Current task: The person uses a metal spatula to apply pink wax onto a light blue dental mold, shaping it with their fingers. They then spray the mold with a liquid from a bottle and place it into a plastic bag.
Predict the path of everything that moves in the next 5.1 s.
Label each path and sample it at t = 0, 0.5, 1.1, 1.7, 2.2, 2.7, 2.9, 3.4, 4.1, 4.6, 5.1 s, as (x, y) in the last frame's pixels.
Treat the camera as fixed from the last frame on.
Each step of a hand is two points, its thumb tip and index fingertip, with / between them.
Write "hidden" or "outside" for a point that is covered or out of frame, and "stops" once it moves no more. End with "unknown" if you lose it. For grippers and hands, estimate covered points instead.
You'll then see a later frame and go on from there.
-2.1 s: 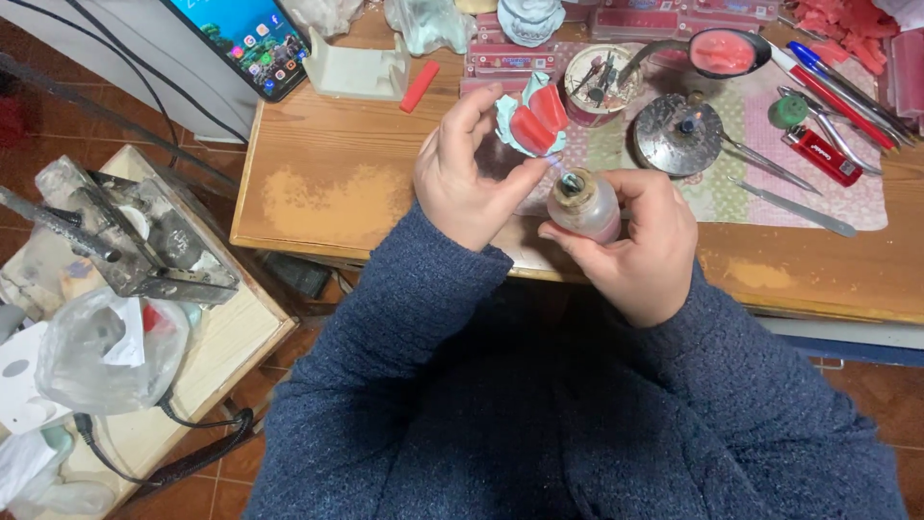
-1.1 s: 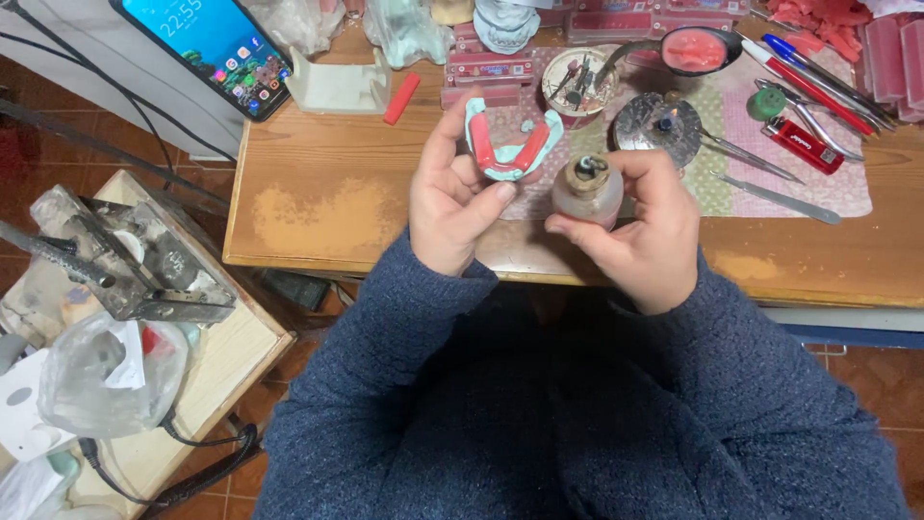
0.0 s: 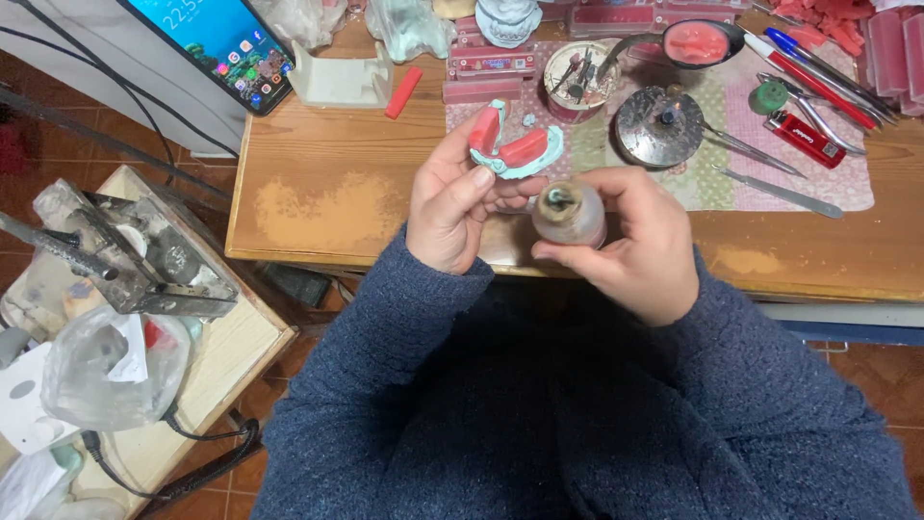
light blue dental mold with pink wax: (514, 144) (514, 147) (515, 151) (512, 148) (511, 155) (493, 156) (494, 159) (490, 158) (487, 164) (489, 165) (490, 154)
translucent torch bottle with nozzle: (569, 214) (599, 194) (616, 171) (572, 206) (591, 185) (554, 218) (541, 216) (550, 224) (527, 225) (527, 226) (536, 231)
left hand: (484, 167)/(493, 108) (504, 186)/(480, 95) (515, 197)/(471, 93) (522, 194)/(473, 118) (518, 197)/(467, 130) (515, 191)/(447, 135) (514, 193)/(444, 139) (517, 196)/(444, 140) (506, 195)/(440, 152) (506, 196)/(441, 154) (510, 194)/(439, 129)
right hand: (539, 250)/(582, 186) (562, 240)/(607, 166) (575, 212)/(632, 156) (544, 241)/(587, 182) (549, 218)/(607, 164) (526, 261)/(561, 192) (516, 266)/(547, 195) (522, 262)/(562, 199) (498, 271)/(532, 201) (500, 273)/(534, 202) (509, 269)/(546, 203)

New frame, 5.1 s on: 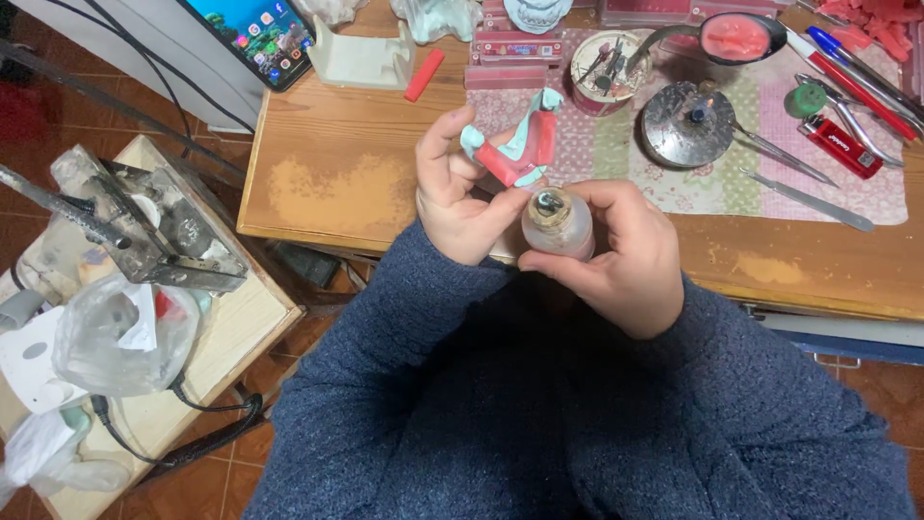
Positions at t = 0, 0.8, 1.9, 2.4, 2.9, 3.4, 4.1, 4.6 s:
light blue dental mold with pink wax: (514, 144) (520, 152) (284, 135) (109, 158) (338, 107) (361, 117) (332, 130) (335, 133)
translucent torch bottle with nozzle: (557, 225) (617, 176) hidden hidden hidden hidden hidden hidden
left hand: (531, 187)/(463, 116) (535, 197)/(476, 101) (349, 167)/(237, 100) (173, 184)/(30, 119) (332, 125)/(328, 67) (349, 133)/(350, 94) (306, 155)/(330, 135) (308, 157)/(334, 139)
right hand: (527, 263)/(569, 197) (573, 211)/(637, 151) unknown

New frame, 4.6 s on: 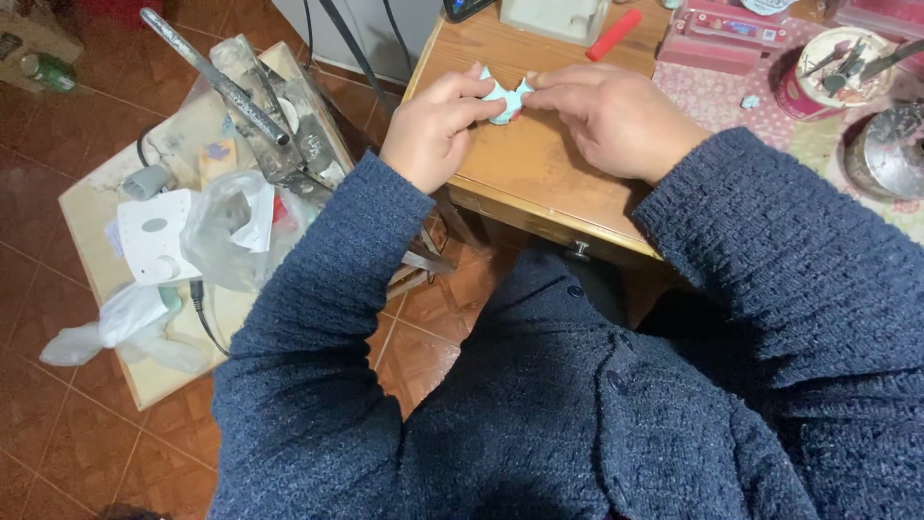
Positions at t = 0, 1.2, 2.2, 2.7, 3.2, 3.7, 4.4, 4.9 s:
light blue dental mold with pink wax: (502, 98) (547, 113) (634, 215) (641, 217) (642, 162) (644, 157) (640, 153) (636, 149)
left hand: (462, 117)/(499, 105) (531, 104)/(541, 77) (619, 160)/(658, 160) (622, 152)/(670, 158) (597, 125)/(653, 106) (593, 126)/(644, 98) (590, 127)/(636, 102) (579, 141)/(612, 105)
right hand: (567, 115)/(534, 98) (646, 113)/(637, 85) (653, 209)/(655, 174) (638, 210)/(637, 187) (641, 220)/(665, 163) (632, 212)/(648, 186) (641, 212)/(656, 178) (658, 199)/(679, 165)

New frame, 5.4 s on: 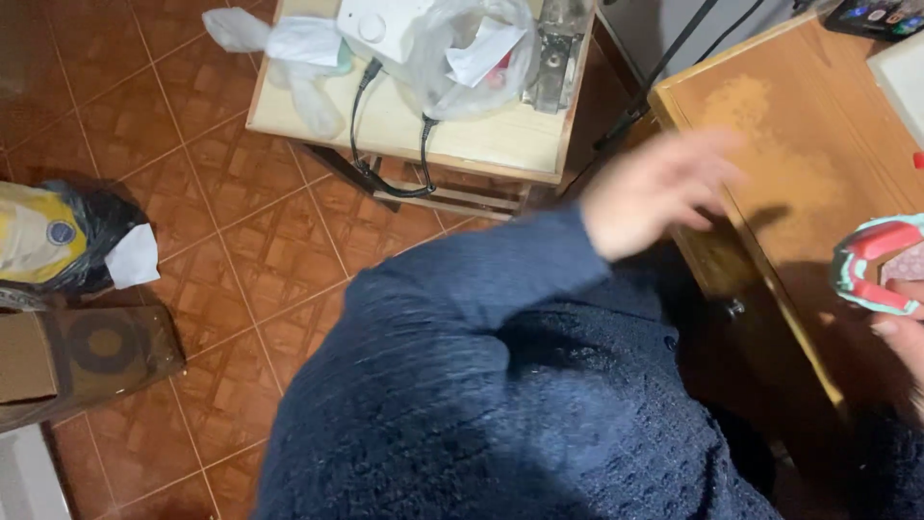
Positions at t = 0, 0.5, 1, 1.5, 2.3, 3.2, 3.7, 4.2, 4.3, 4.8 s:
light blue dental mold with pink wax: (881, 266) (903, 254) outside outside hidden hidden hidden hidden hidden hidden
clear plastic bag with paper slip: (465, 55) (503, 57) (679, 103) outside outside outside outside outside outside outside
left hand: (710, 174)/(738, 143) (458, 35)/outside (664, 19)/outside outside outside (910, 310)/outside outside outside outside (867, 353)/(920, 346)
right hand: (874, 319)/(877, 303) (908, 320)/(911, 296) outside outside (840, 273)/(848, 257) (913, 344)/outside (864, 265)/(880, 239) (831, 258)/(831, 243) (852, 259)/(852, 239) outside

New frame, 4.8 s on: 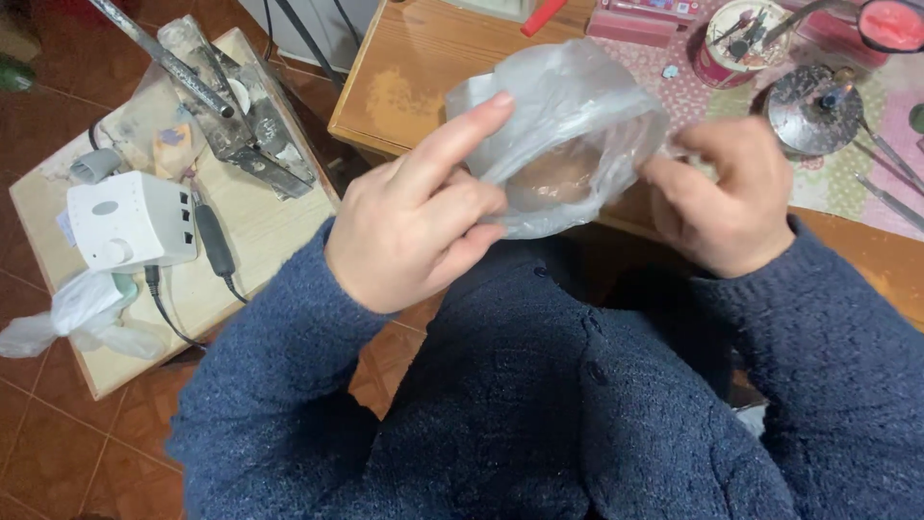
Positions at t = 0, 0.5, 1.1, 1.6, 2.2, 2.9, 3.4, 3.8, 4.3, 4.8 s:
clear plastic bag with paper slip: (556, 137) (528, 152) (517, 157) (450, 199) (491, 133) (499, 135) (484, 137) (483, 141) (483, 140) (418, 205)
left hand: (494, 224)/(491, 204) (449, 223)/(461, 205) (439, 154)/(456, 158) (394, 227)/(426, 117) (438, 76)/(417, 64) (466, 97)/(446, 105) (445, 96)/(435, 87) (420, 108)/(420, 120) (486, 189)/(470, 193) (388, 217)/(422, 166)
right hand: (637, 183)/(632, 166) (609, 155)/(614, 136) (572, 290)/(572, 277) (427, 192)/(417, 180) (451, 69)/(456, 73) (464, 81)/(455, 72) (462, 108)/(444, 69) (460, 105)/(458, 88) (464, 64)/(470, 56) (467, 238)/(415, 179)

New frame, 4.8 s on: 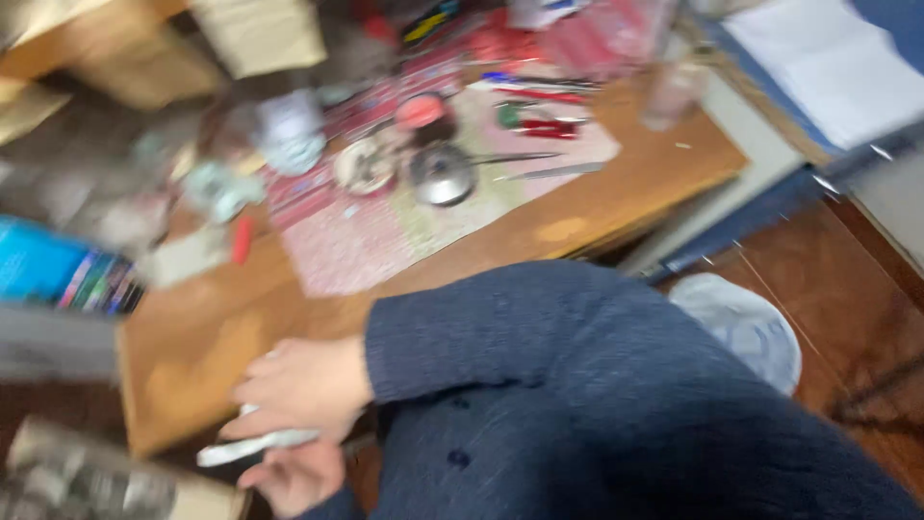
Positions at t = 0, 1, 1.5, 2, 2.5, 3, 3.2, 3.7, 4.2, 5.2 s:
translucent torch bottle with nozzle: (674, 91) (674, 91) (674, 91) (674, 91) (674, 91) (674, 91) (674, 91) (674, 91) (674, 91) (701, 130)
clear plastic bag with paper slip: (260, 442) outside hidden hidden hidden hidden hidden hidden hidden hidden
small green cap: (508, 114) (508, 114) (508, 114) (508, 114) (534, 129) (474, 172) (478, 176) (472, 149) (477, 158) (477, 158)
round metal alcohol burner: (440, 175) (440, 175) (440, 175) (440, 175) (440, 175) (475, 180) (481, 184) (473, 160) (482, 166) (482, 166)
pink cup of small metal bits: (364, 168) (364, 168) (364, 168) (364, 168) (364, 168) (416, 170) (419, 169) (421, 150) (425, 165) (425, 165)
black ladle with pink wax: (420, 113) (420, 113) (420, 113) (420, 113) (420, 113) (470, 126) (471, 128) (471, 110) (472, 122) (472, 122)
left hand: (244, 469)/(262, 401) outside outside (283, 329)/(272, 320) (371, 190)/(361, 185) (437, 205)/(407, 105) (431, 193)/(411, 95) (436, 181)/(413, 83) (436, 237)/(418, 180) (415, 224)/(406, 204)
right hand: (309, 441)/(228, 433) (365, 469)/(303, 415) (438, 376)/(423, 369) (537, 147)/(557, 140) (525, 141)/(550, 132) (484, 199)/(497, 158) (486, 223)/(494, 154) (477, 191)/(499, 128) (704, 162)/(756, 149) (694, 154)/(710, 120)

